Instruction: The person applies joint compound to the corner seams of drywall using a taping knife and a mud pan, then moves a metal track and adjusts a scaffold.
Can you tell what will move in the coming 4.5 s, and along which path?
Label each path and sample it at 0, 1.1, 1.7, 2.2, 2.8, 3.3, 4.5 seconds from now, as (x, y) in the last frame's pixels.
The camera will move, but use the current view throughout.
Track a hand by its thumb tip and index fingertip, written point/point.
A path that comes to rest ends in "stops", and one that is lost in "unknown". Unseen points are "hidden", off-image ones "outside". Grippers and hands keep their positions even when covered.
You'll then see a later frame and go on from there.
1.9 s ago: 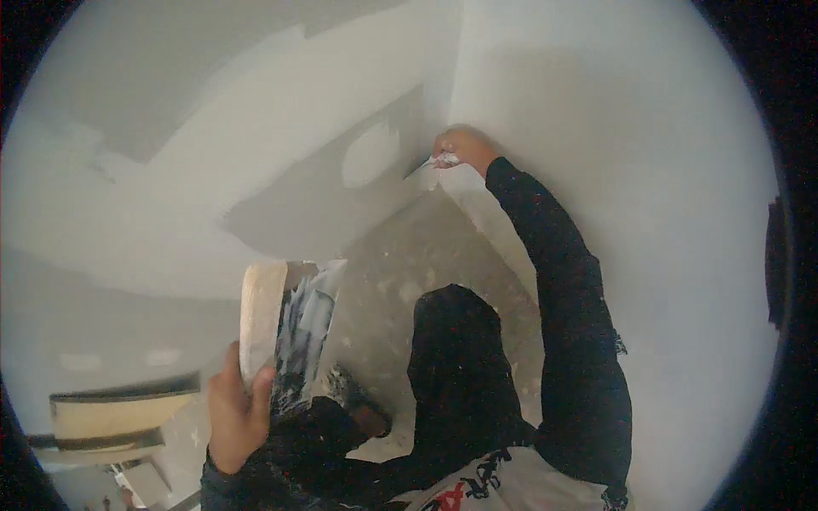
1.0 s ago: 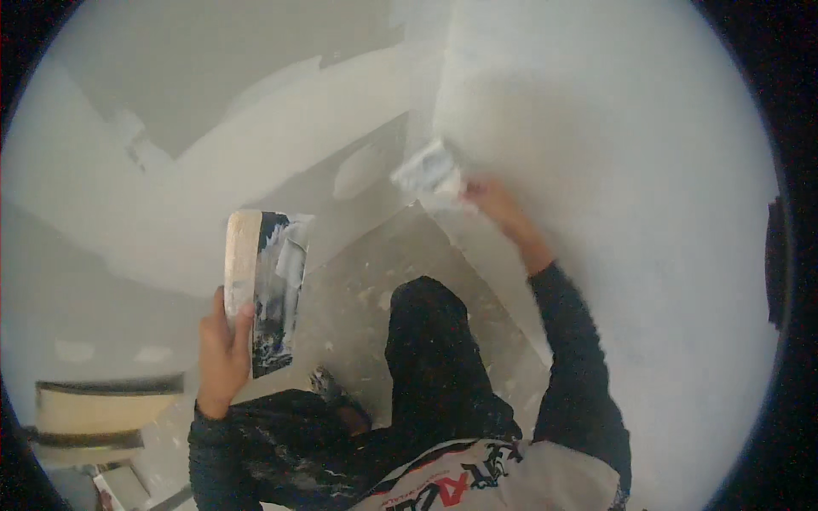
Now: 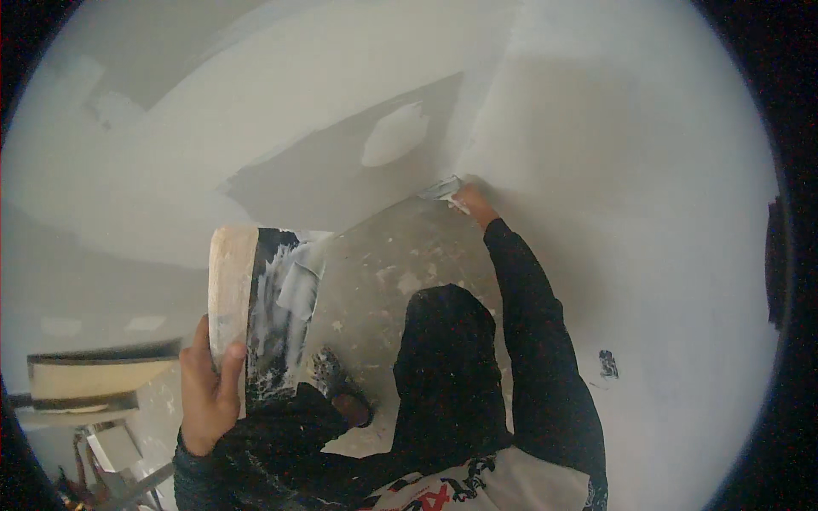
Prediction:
small taping knife: (444, 192) (457, 114) outside hidden hidden hidden hidden
wide skimming blade with wooden handle: (266, 313) (304, 300) (123, 479) (70, 397) hidden hidden hidden
left hand: (236, 338)/(221, 313) (275, 320)/(269, 309) (115, 482)/(112, 466) (51, 413)/(53, 382) unknown
right hand: (442, 201)/(443, 198) (468, 104)/(472, 109) outside unknown

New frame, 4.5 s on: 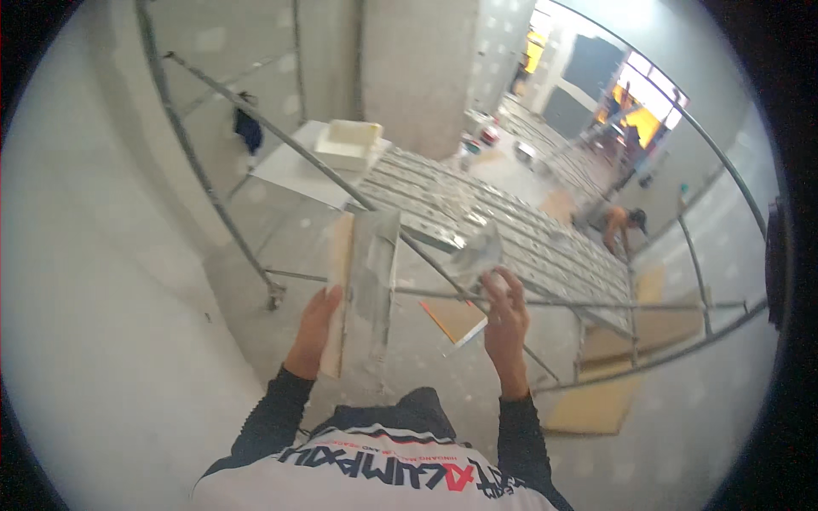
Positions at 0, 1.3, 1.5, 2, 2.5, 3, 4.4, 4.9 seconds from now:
small taping knife: (481, 258) (478, 338) (495, 363) (525, 408) (560, 423) (576, 405) (538, 359) (546, 349)
wide skimming blade with wooden handle: (362, 294) (415, 249) (446, 268) (516, 358) (547, 373) (537, 358) (519, 324) (486, 329)
left hand: (340, 289)/(351, 286) (401, 223)/(420, 240) (438, 242)/(458, 263) (516, 337)/(527, 355) (548, 348)/(552, 364) (541, 336)/(542, 350) (507, 323)/(507, 306) (475, 308)/(486, 318)
right hand: (497, 298)/(488, 274) (471, 358)/(472, 339) (485, 398)/(502, 385) (519, 438)/(558, 416) (560, 438)/(590, 419) (563, 427)/(591, 406) (517, 396)/(536, 376) (545, 386)/(561, 368)

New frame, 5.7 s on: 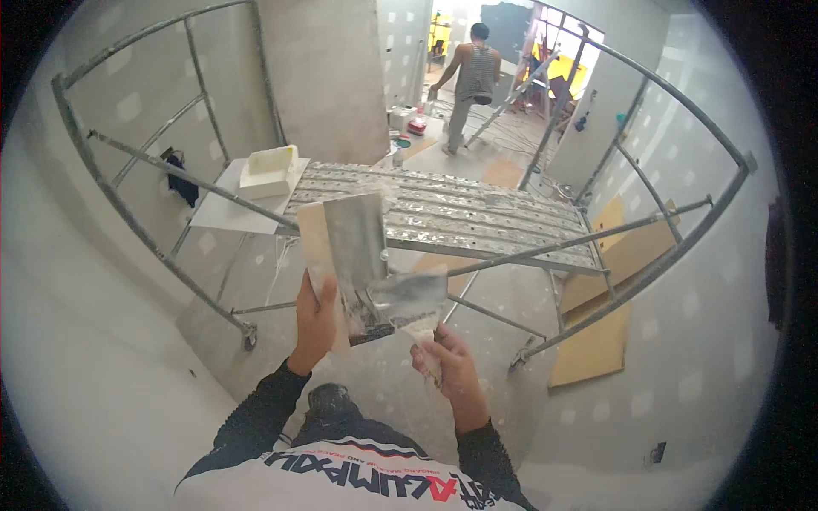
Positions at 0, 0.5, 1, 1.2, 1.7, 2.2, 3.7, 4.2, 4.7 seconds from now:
small taping knife: (413, 304) (346, 179) (283, 190) (294, 209) (346, 190) (240, 206) hidden hidden hidden
wide skimming blade with wooden handle: (348, 268) (220, 233) (177, 281) (195, 272) (250, 180) (205, 200) (231, 200) hidden hidden
left hand: (327, 275)/(322, 261) (242, 278)/(242, 272) (175, 309)/(180, 308) (191, 298)/(196, 298) (251, 204)/(251, 204) (196, 215)/(194, 207) (354, 352)/(357, 354) (582, 240)/(585, 232) (593, 197)/(602, 191)
right hand: (429, 338)/(419, 324) (349, 210)/(346, 196) (309, 195)/(293, 187) (321, 209)/(300, 203) (342, 209)/(344, 194) (266, 220)/(251, 211) (363, 490)/(368, 490) (389, 503)/(386, 500) outside

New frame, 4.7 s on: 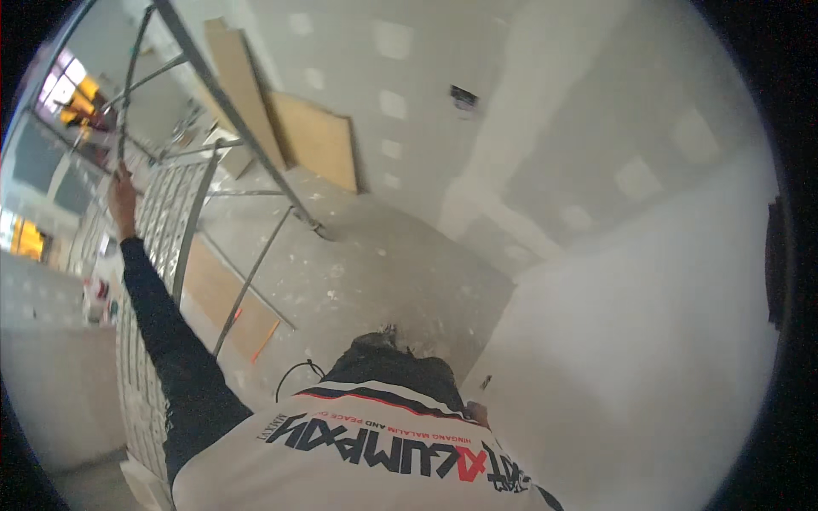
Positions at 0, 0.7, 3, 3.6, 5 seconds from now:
wheeled metal scaffold: (160, 262) (112, 275) (131, 233) (113, 208) (83, 168)
left hand: (108, 171)/(103, 158) (100, 184)/(101, 208) (109, 242)/(105, 256) (182, 57)/(178, 50) (102, 93)/(102, 115)
right hand: (460, 394)/(459, 398) (453, 237)/(451, 239) (165, 115)/(168, 128) (144, 143)/(146, 150) (61, 148)/(62, 165)

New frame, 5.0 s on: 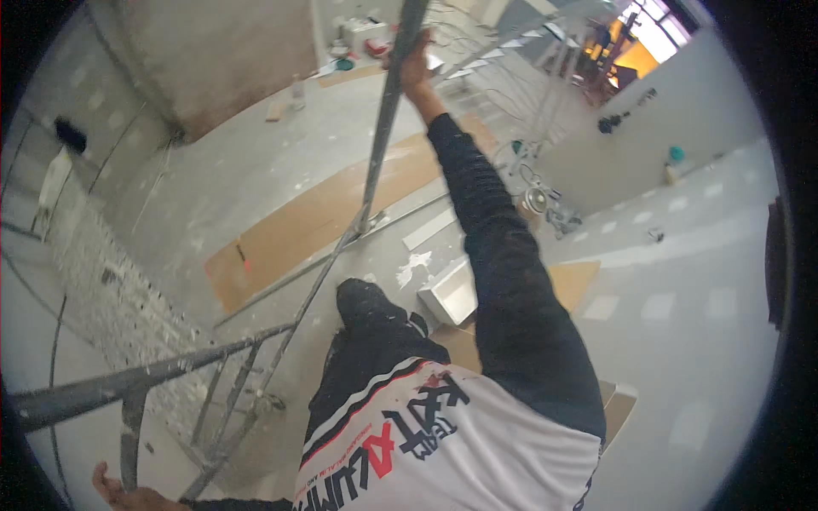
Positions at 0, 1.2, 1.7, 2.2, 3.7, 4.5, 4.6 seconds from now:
wheeled metal scaffold: (121, 300) (110, 302) (112, 310) (132, 315) (151, 266) (124, 202) (124, 202)
left hand: (105, 492)/(98, 464) (107, 490)/(113, 472) (109, 488)/(118, 473) (115, 480)/(125, 472) (277, 351)/(246, 374) (330, 222)/(324, 230) (327, 225)/(326, 231)
right hand: (429, 30)/(390, 42) (431, 19)/(390, 31) (425, 36)/(396, 43) (408, 54)/(408, 46) (424, 74)/(387, 96) (397, 176)/(396, 177) (415, 184)/(416, 185)

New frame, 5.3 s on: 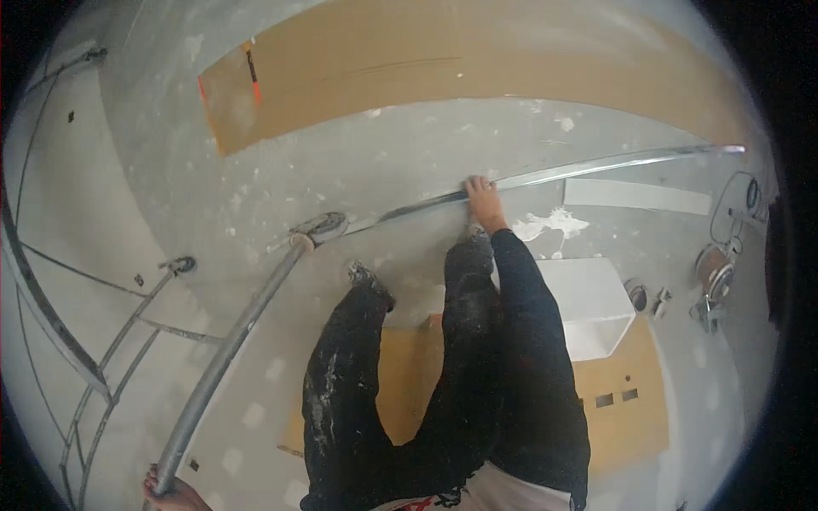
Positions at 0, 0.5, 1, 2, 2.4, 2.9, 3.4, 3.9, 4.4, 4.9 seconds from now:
long metal track: (505, 184) (504, 209) (507, 247) (440, 299) (503, 255) hidden hidden hidden hidden hidden
left hand: (143, 479)/(150, 479) (148, 479)/(159, 481) (231, 462)/(205, 448) unknown
right hand: (475, 191)/(470, 178) (468, 222)/(460, 217) (482, 318)/(477, 310) unknown

